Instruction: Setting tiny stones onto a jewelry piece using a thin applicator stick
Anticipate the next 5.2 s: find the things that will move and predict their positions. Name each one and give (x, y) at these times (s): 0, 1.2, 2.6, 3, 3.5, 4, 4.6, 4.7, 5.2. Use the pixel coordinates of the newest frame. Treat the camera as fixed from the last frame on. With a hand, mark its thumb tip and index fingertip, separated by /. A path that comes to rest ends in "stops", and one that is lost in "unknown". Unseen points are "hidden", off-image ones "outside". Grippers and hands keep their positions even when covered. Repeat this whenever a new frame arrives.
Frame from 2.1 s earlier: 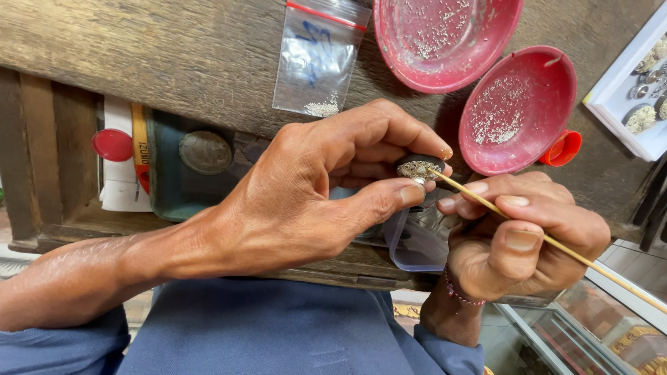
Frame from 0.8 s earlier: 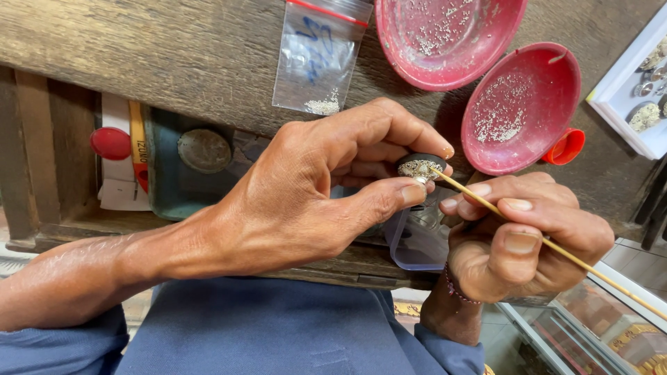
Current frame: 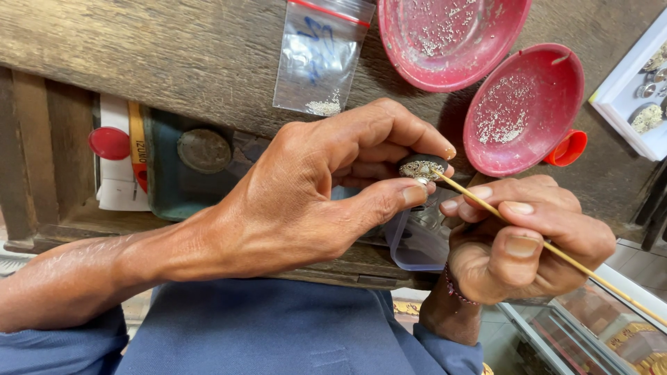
thin wooden applicator stick: (552, 248) (556, 253) (576, 256) stops
right hand: (526, 226)/(527, 213) (530, 228)/(530, 215) (544, 223)/(541, 209) stops

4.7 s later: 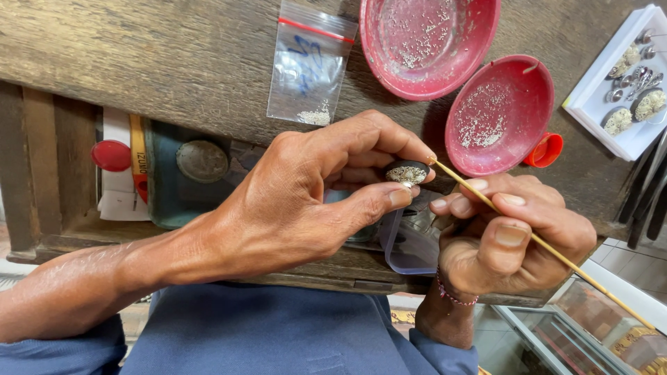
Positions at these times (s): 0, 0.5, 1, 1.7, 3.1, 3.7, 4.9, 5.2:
thin wooden applicator stick: (545, 245) (548, 245) (548, 246) (540, 244) (534, 241) stops

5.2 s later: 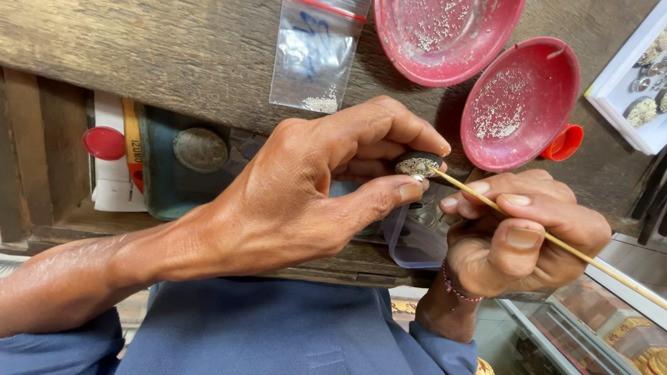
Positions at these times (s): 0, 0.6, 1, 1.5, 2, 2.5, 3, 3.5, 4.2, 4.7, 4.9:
thin wooden applicator stick: (551, 239) (551, 240) (553, 240) (567, 252) (558, 252) (559, 253) (639, 259) outside outside stops
left hand: (419, 188)/(444, 153) (421, 191)/(446, 156) (419, 190)/(444, 155) (425, 178)/(443, 140) (425, 180)/(441, 141) (425, 181)/(442, 144) (423, 180)/(443, 139) (411, 187)/(426, 144) (411, 187)/(425, 145) (415, 186)/(426, 145) (420, 186)/(432, 142)
right hand: (528, 217)/(521, 205) (531, 219)/(524, 206) (535, 220)/(526, 206) (527, 218)/(529, 203) (520, 218)/(521, 203) (517, 219)/(521, 205) (628, 235)/(626, 214) (654, 207)/(636, 198) (648, 186)/(626, 180) (650, 194)/(633, 186) outside/(645, 192)

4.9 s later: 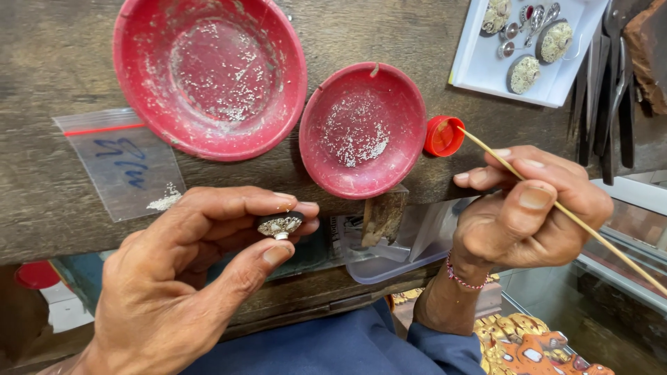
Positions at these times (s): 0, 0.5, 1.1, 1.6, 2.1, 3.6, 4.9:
oval silver jewelry piece on dark base: (280, 225) (275, 225) (252, 234) (254, 233) (250, 235) (267, 226) (270, 226)
thin wooden applicator stick: (563, 209) (530, 240) (416, 304) (411, 302) (406, 311) (490, 230) (483, 223)
left hand: (284, 252)/(283, 203) (282, 254)/(285, 200) (260, 258)/(264, 214) (263, 256)/(264, 212) (262, 257)/(262, 214) (270, 250)/(277, 208) (275, 248)/(279, 206)
right hand: (552, 186)/(538, 166) (523, 229)/(512, 202) (376, 276)/(379, 247) (367, 272)/(374, 244) (359, 278)/(372, 251) (447, 195)/(453, 185) (442, 187)/(448, 182)

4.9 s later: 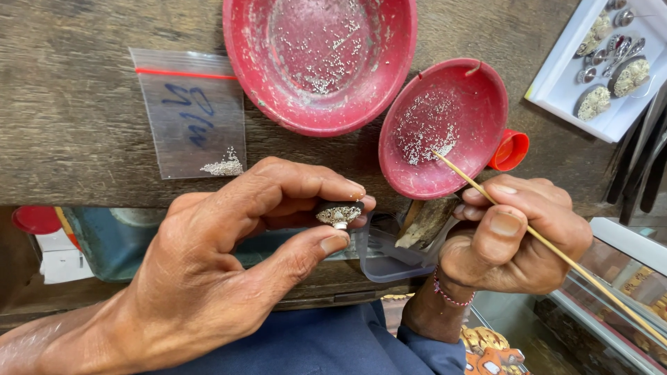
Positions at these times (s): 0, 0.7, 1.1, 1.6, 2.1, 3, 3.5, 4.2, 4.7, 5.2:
oval silver jewelry piece on dark base: (339, 214) (339, 214) (338, 213) (338, 213) (338, 212) (339, 213) (340, 214) (339, 214) (335, 223) (329, 239)
thin wooden applicator stick: (550, 247) (553, 245) (551, 244) (553, 229) (544, 225) (544, 221) (543, 220) (543, 218) (527, 261) (500, 277)
left hand: (340, 238)/(353, 194) (341, 237)/(354, 194) (339, 238)/(353, 195) (338, 238)/(354, 195) (338, 236)/(353, 195) (338, 236)/(353, 195) (340, 238)/(356, 195) (340, 237)/(356, 196) (338, 247)/(357, 202) (333, 263)/(354, 226)
right hand: (515, 204)/(511, 198) (519, 207)/(516, 198) (519, 207)/(514, 201) (538, 204)/(529, 196) (530, 201)/(523, 197) (528, 194)/(520, 195) (525, 195)/(519, 192) (524, 194)/(517, 190) (532, 262)/(517, 238) (473, 266)/(466, 240)

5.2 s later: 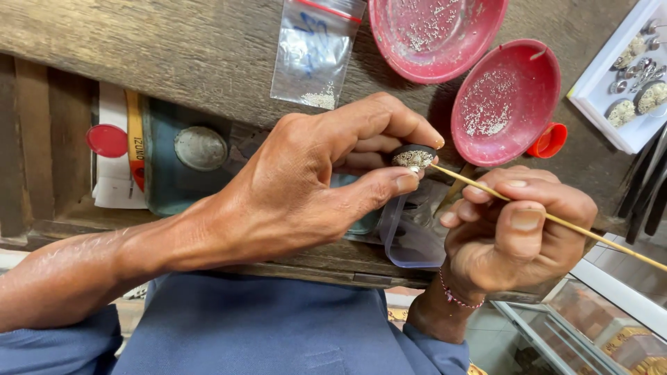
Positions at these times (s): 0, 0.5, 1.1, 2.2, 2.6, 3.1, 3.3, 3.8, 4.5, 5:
right hand: (532, 200)/(516, 193) (525, 196)/(511, 191) (530, 193)/(514, 191) (524, 196)/(510, 190) (524, 194)/(510, 189) (523, 196)/(507, 189) (523, 198)/(509, 192) (523, 194)/(503, 189) stops

